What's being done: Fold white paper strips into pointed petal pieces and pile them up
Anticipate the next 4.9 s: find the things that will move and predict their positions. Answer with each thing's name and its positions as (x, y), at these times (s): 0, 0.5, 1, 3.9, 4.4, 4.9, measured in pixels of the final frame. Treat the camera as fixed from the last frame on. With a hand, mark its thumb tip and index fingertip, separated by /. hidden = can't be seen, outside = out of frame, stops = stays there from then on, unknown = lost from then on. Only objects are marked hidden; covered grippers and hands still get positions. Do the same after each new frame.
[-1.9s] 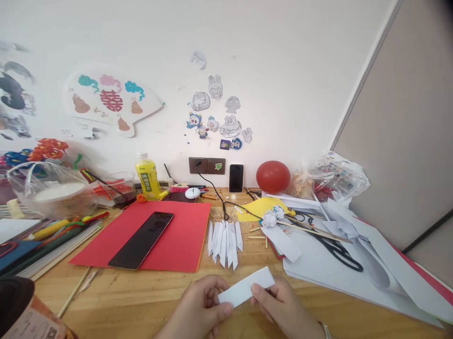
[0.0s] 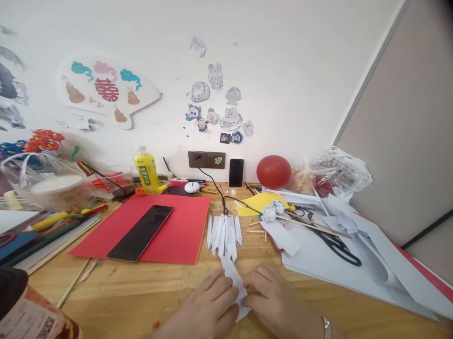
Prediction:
white paper strip: (234, 285) (238, 281) (238, 281) (255, 315) (251, 323) (251, 323)
left hand: (236, 309)/(238, 312) (240, 318)/(250, 315) (239, 325)/(251, 314) (239, 323)/(244, 313) (242, 334)/(241, 305) (241, 333)/(240, 302)
right hand: (245, 294)/(245, 307) (246, 304)/(251, 306) (246, 297)/(247, 297) (253, 286)/(251, 288) (247, 298)/(237, 303) (250, 294)/(239, 296)

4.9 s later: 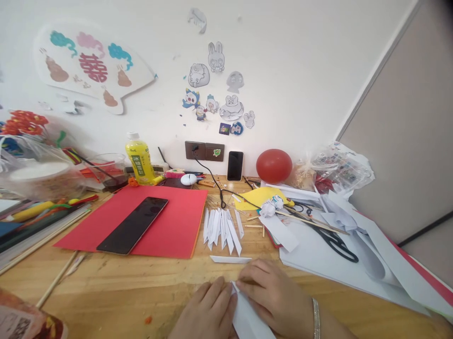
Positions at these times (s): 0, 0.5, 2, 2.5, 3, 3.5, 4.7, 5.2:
white paper strip: (246, 317) (245, 319) (242, 293) (240, 288) (238, 285) (239, 286) (248, 315) (244, 304)
right hand: (246, 291)/(234, 291) (244, 292)/(235, 295) (246, 299)/(252, 305) (249, 308)/(251, 310) (245, 310)/(248, 302) (246, 306)/(248, 301) (240, 297)/(247, 288) (246, 298)/(253, 284)

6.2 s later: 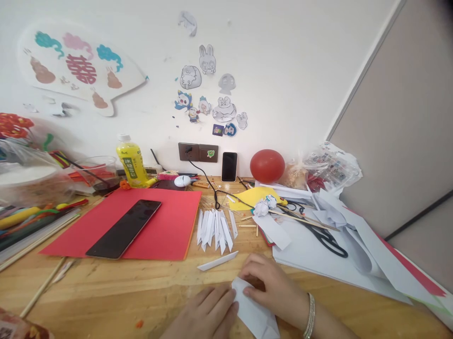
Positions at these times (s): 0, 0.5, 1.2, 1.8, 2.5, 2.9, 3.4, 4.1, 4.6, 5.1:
white paper strip: (254, 312) (253, 315) (252, 316) (250, 317) (251, 319) (249, 301) (234, 284) (230, 276) (227, 272) (229, 278)
left hand: (230, 326)/(236, 307) (231, 327)/(233, 309) (224, 334)/(235, 302) (228, 330)/(235, 300) (222, 336)/(238, 297) (220, 325)/(234, 293) (216, 307)/(222, 287) (216, 280)/(216, 298) (210, 281)/(213, 295) (212, 282)/(214, 293)
right hand: (248, 292)/(240, 286) (244, 285)/(244, 288) (243, 280)/(241, 290) (245, 291)/(245, 301) (242, 286)/(243, 293) (258, 282)/(255, 289) (253, 294)/(247, 289) (248, 277)/(250, 283) (246, 284)/(242, 275) (244, 284)/(245, 292)

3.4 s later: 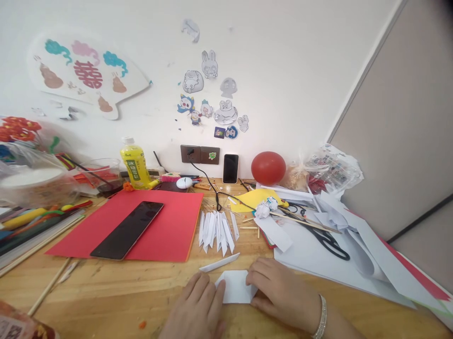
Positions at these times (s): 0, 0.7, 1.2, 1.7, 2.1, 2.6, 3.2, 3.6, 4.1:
white paper strip: (236, 286) (232, 278) (229, 274) (231, 280) stops
left hand: (218, 309)/(224, 289) (218, 281)/(218, 300) (212, 283)/(215, 297) (214, 284)/(216, 295) (213, 281)/(216, 292) (219, 284)/(233, 285) (213, 300)/(228, 287) (195, 318)/(219, 295) (203, 302)/(208, 314)
right hand: (255, 297)/(249, 291) (250, 279)/(251, 285) (248, 286)/(243, 277) (246, 286)/(247, 294) (248, 280)/(246, 285) (248, 280)/(242, 284) (244, 287)/(239, 294) (251, 284)/(244, 291) (252, 286)/(241, 291)

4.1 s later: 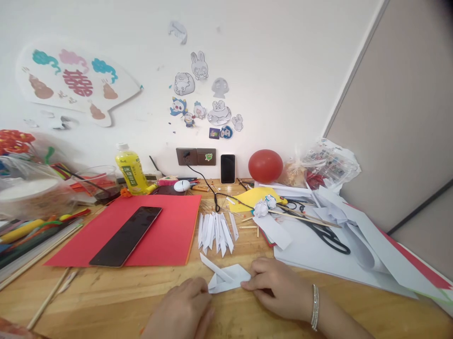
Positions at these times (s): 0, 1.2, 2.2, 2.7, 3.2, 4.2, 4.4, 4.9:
white paper strip: (230, 279) (226, 281) (237, 294) (238, 291) (231, 291) (231, 287) (230, 287) (229, 282)
folded white paper petal: (216, 268) (211, 274) hidden hidden (164, 288) stops
left hand: (205, 304)/(210, 316) (198, 292)/(200, 290) unknown
right hand: (253, 286)/(242, 291) (249, 286)/(241, 294) (238, 304)/(233, 276) (244, 286)/(231, 284) (250, 293)/(249, 296) (245, 282)/(248, 292) (242, 284)/(246, 295) (247, 285)/(246, 291)

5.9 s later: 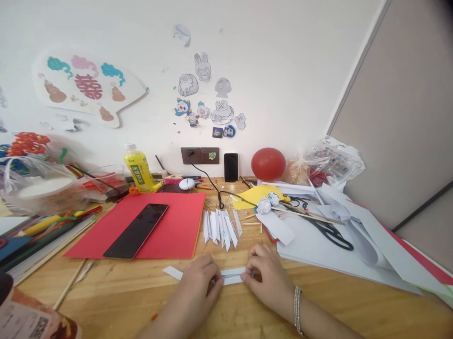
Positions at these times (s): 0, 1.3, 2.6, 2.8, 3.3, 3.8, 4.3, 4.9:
white paper strip: (233, 276) (234, 276) (234, 270) (231, 276) (232, 280) (234, 281) (234, 290) (232, 285)
left hand: (216, 276)/(219, 288) (207, 296)/(218, 300) (222, 272)/(226, 278) (224, 270)/(229, 277) (224, 272)/(224, 286) (227, 279)/(225, 289) (226, 280)/(227, 296) (224, 282)/(224, 300)
right hand: (247, 276)/(249, 279) (258, 278)/(248, 288) (241, 270)/(240, 272) (236, 269)/(237, 275) (235, 282)/(234, 279) (237, 278)/(236, 285) (231, 282)/(233, 291) (243, 274)/(233, 283)

